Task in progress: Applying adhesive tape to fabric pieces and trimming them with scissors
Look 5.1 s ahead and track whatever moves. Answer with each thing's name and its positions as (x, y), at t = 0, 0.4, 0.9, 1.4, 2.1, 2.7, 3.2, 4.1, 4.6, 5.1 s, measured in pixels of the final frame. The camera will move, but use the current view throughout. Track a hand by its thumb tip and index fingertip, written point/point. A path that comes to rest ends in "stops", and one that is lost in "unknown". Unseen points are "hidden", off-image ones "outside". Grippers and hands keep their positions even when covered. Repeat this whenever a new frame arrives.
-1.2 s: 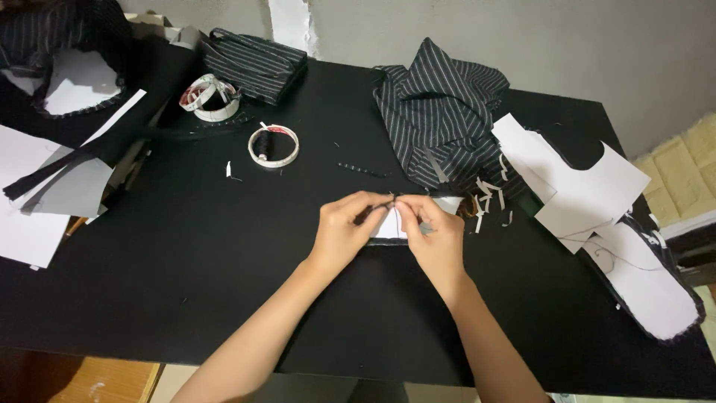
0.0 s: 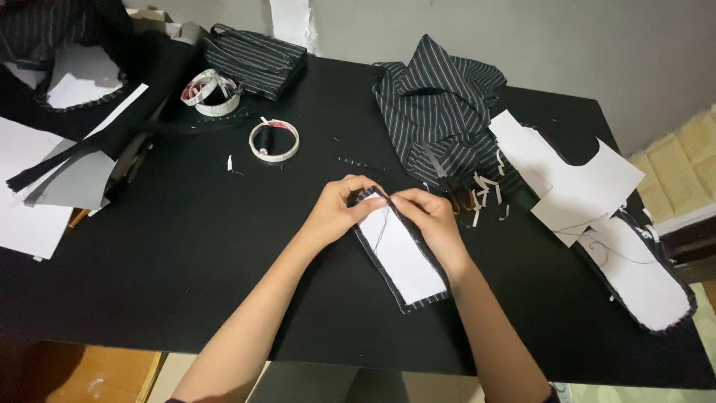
pinstriped fabric strip with white backing: (401, 250) (401, 248) (379, 213) (388, 219) (399, 252) (395, 265) (376, 282) (367, 293) (390, 237) (378, 201)
sewing needle with black thread: (388, 198) (419, 201) (546, 191) (556, 202) (394, 205) (393, 212) (389, 220) (383, 228) (386, 198) (415, 176)
left hand: (386, 204)/(387, 193) (382, 201)/(384, 194) (353, 175)/(355, 171) (353, 178)/(356, 176) (383, 201)/(389, 205) (387, 213)/(388, 217) (386, 222)/(383, 225) (386, 239)/(381, 239) (382, 197)/(377, 199) (344, 172)/(339, 177)
right hand: (392, 199)/(386, 198) (438, 181)/(429, 186) (572, 203)/(565, 197) (582, 196)/(585, 185) (399, 205)/(399, 201) (400, 203)/(396, 210) (396, 211)/(392, 218) (384, 245)/(383, 219) (388, 206)/(390, 200) (430, 185)/(424, 187)

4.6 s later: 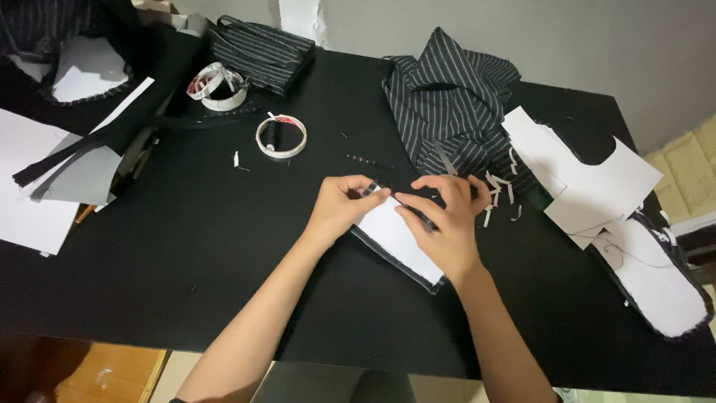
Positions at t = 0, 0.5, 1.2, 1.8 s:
pinstriped fabric strip with white backing: (397, 236) (385, 199) (350, 160) (401, 206)
sewing needle with black thread: (394, 197) (425, 175) (528, 191) (400, 191)
left hand: (390, 195)/(384, 197) (350, 169)/(346, 173) (309, 147)/(312, 144) (393, 191)/(390, 180)
right hand: (396, 205)/(399, 199) (440, 185)/(434, 186) (566, 189)/(571, 180) (404, 203)/(401, 191)

